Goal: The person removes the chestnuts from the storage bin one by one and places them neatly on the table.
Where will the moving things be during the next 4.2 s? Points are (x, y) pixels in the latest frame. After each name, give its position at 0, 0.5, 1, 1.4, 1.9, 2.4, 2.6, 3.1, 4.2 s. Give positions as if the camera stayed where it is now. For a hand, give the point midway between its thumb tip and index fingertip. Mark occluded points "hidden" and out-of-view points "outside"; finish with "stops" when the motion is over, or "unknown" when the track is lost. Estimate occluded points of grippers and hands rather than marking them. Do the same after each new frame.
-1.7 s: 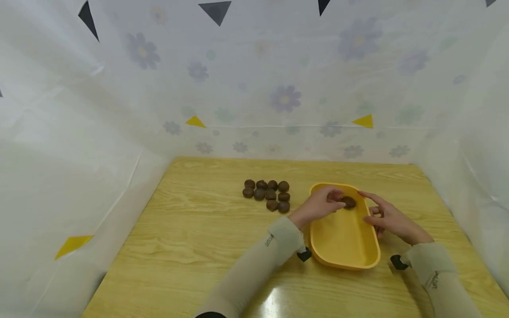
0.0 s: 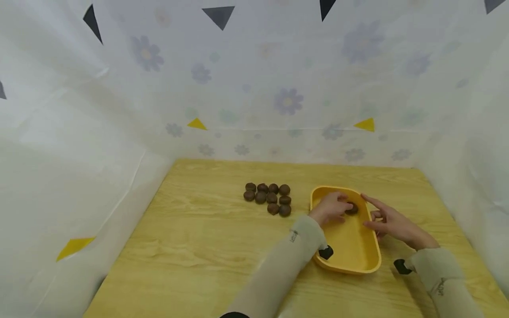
brown chestnut: (352, 208) (353, 214) (355, 222) (357, 231) (358, 230) (360, 217) (361, 214) (363, 212) (358, 201)
left hand: (353, 202) (360, 211) (359, 218) (361, 227) (361, 226) (362, 214) (362, 212) (365, 208) (358, 197)

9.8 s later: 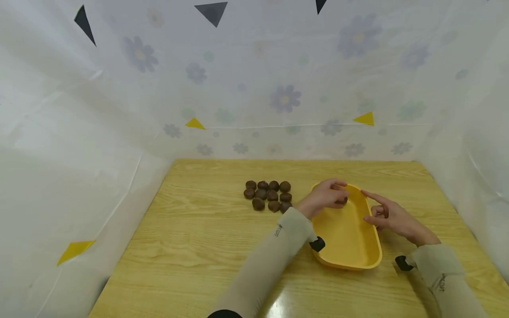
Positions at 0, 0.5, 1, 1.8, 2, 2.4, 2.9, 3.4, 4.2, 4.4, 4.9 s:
brown chestnut: (341, 200) (340, 198) (340, 197) (339, 199) (339, 199) (340, 199) (347, 193) (349, 191) (343, 185) (337, 182) (314, 178)
left hand: (351, 190) (358, 197) (348, 202) (346, 205) (344, 206) (349, 206) (357, 198) (360, 194) (353, 187) (348, 182) (324, 180)

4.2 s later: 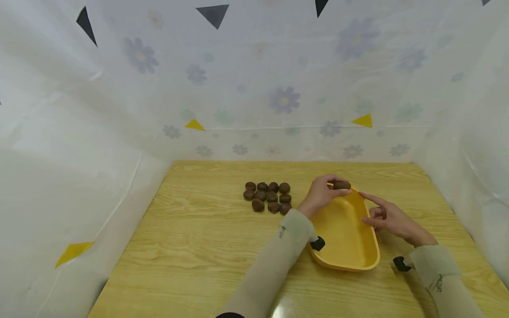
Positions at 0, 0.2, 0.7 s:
brown chestnut: (342, 185) (337, 183) (314, 179)
left hand: (353, 188) (347, 183) (324, 181)

